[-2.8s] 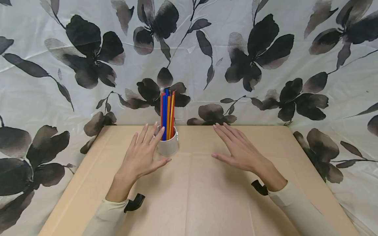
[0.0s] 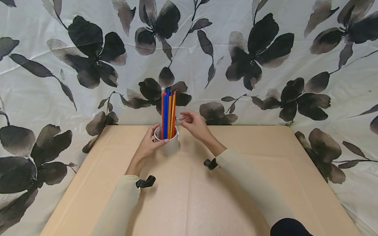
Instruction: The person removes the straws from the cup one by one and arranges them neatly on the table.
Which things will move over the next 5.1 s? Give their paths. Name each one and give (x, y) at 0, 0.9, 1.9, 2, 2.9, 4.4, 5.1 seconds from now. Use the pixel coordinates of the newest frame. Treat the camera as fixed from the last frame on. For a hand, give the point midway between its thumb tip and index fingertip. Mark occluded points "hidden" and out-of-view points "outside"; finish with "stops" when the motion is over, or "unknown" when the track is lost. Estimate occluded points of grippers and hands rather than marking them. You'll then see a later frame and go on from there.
red straw: (174, 117) (175, 115) (179, 112) (179, 111) (182, 104) (197, 113) (195, 125)
right hand: (179, 118) (173, 117) (176, 115) (176, 114) (180, 104) (196, 108) (194, 120)

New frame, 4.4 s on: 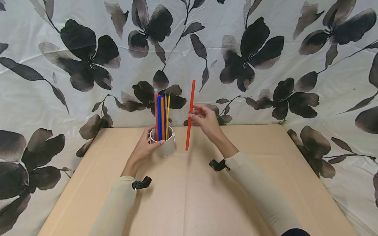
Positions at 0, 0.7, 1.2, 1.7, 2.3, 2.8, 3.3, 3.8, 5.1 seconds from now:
red straw: (190, 115) (189, 128) (187, 134) (186, 139) (186, 144) (186, 148) stops
right hand: (189, 111) (188, 123) (185, 129) (185, 132) (185, 138) (184, 140) (183, 143) (183, 143) (181, 126)

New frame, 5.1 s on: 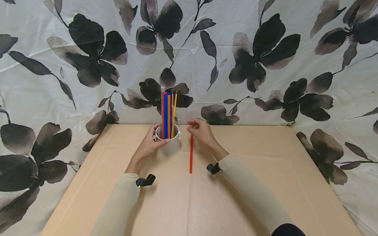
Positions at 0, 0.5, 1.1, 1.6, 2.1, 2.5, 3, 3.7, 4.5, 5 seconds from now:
orange straw: (169, 118) (169, 118) (169, 118) (169, 118) (169, 118) (167, 119) (170, 117) (174, 111) (183, 105) (187, 107)
right hand: (186, 126) (180, 122) (170, 119) (167, 117) (166, 117) (165, 118) (168, 116) (173, 107) (183, 98) (187, 100)

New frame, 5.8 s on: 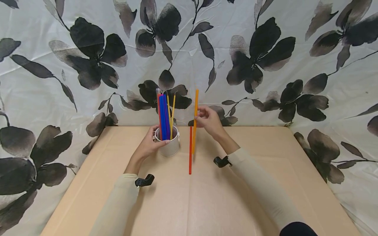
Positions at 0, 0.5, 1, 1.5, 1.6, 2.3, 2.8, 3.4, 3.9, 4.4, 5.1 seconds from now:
orange straw: (196, 121) (202, 129) (203, 138) (201, 141) (201, 142) (201, 144) (202, 146) (203, 151) stops
right hand: (194, 113) (200, 120) (202, 128) (200, 132) (200, 133) (200, 136) (201, 137) (201, 140) (200, 141) (200, 141) (201, 137)

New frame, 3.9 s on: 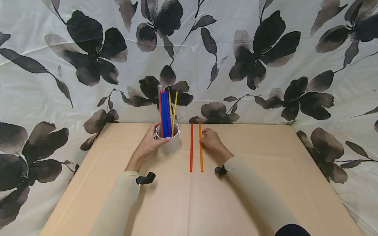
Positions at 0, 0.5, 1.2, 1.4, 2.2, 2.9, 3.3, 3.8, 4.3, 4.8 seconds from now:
right hand: (200, 137) (199, 137) (201, 133) (202, 131) (191, 121) (174, 118) (171, 118) (168, 116) (163, 118) (162, 119)

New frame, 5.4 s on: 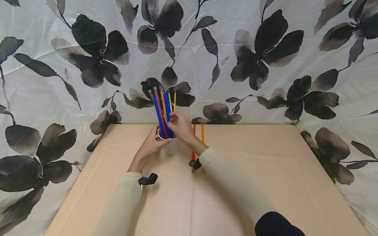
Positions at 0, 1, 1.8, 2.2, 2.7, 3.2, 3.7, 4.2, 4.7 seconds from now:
blue straw: (168, 115) (175, 109) (181, 105) (185, 101) (192, 103) (198, 110) (203, 116) (209, 123) (213, 130)
right hand: (167, 120) (173, 109) (179, 102) (184, 99) (192, 99) (197, 105) (203, 110) (209, 117) (212, 123)

